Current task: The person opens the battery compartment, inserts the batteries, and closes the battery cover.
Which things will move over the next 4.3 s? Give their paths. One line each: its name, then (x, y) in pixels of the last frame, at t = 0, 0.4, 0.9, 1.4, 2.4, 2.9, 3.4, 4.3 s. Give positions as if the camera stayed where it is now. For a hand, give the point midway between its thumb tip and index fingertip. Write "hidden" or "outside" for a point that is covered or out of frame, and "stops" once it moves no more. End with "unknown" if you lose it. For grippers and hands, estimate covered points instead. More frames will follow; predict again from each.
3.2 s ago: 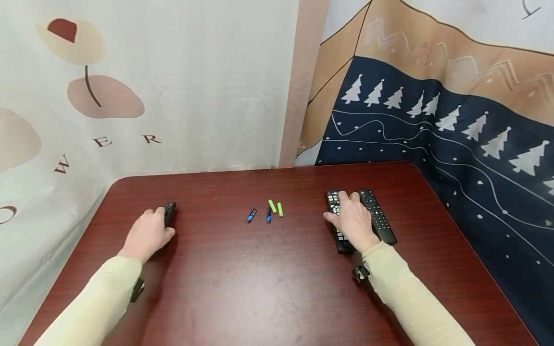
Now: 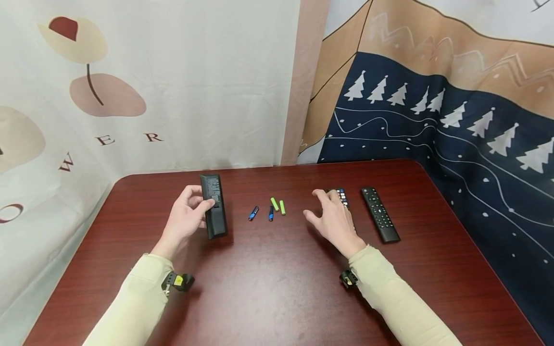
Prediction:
black remote control: (214, 207) (219, 207) (226, 206) (234, 207) (240, 206) (243, 206) stops
black battery cover: (217, 222) (224, 222) (230, 221) (238, 222) (245, 221) (248, 220) stops
left hand: (202, 197) (207, 196) (213, 196) (220, 197) (228, 196) (231, 196) stops
right hand: (301, 203) (293, 204) (277, 210) (265, 214) (244, 222) (237, 220) stops

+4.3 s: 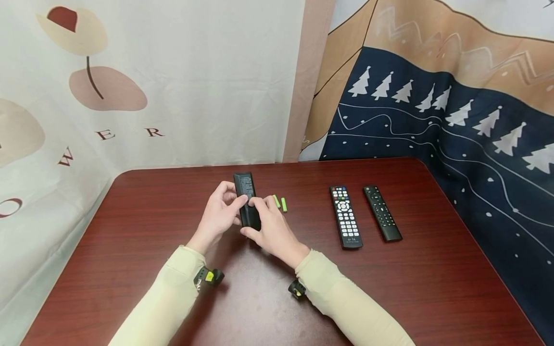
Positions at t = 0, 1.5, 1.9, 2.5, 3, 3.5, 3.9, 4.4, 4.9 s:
black remote control: (248, 203) (244, 202) (242, 202) (240, 201) (238, 202) stops
black battery cover: (252, 217) (252, 212) (256, 211) (269, 209) (281, 207) (290, 206) (295, 207) (299, 207) (303, 209)
left hand: (236, 195) (232, 192) (229, 192) (229, 191) (226, 191) stops
right hand: (238, 217) (242, 211) (244, 210) (257, 209) (269, 206) (279, 205) (283, 206) (288, 206) (293, 207)

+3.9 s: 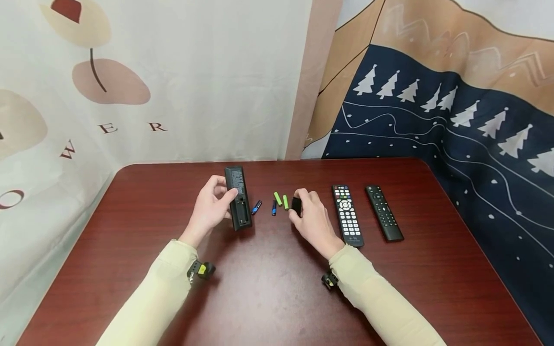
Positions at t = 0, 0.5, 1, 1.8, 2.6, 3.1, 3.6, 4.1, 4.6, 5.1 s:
black battery cover: (297, 205) (301, 205) (305, 207) (309, 212) (310, 216) (309, 217) (310, 218) hidden hidden hidden
right hand: (285, 204) (290, 204) (295, 205) (300, 210) (301, 216) (303, 218) (303, 217) (300, 215) (291, 213) (285, 210)

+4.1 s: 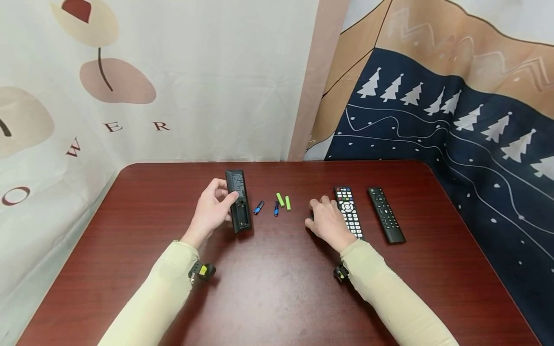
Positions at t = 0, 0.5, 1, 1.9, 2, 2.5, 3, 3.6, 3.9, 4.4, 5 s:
right hand: (302, 216) (294, 214) (288, 210) (280, 204) (280, 203) (279, 203) (280, 205) (281, 206) (281, 207) (277, 209) (270, 211)

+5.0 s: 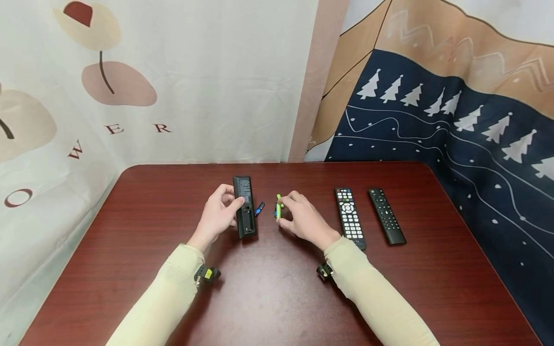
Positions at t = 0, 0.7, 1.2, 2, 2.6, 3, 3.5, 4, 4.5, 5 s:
green battery: (279, 210) (270, 216) (263, 220) (258, 223) (257, 223) (257, 223) (257, 222) (258, 220) stops
right hand: (270, 213) (261, 217) (254, 220) (249, 223) (249, 224) (249, 224) (249, 223) (250, 221) stops

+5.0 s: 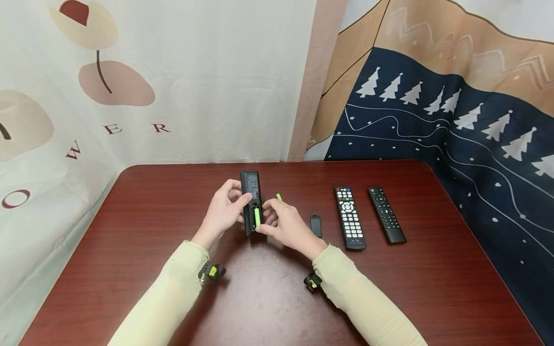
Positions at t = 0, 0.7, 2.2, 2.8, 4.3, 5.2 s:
right hand: (252, 219) (252, 218) (255, 218) (255, 218) (265, 211) (274, 208)

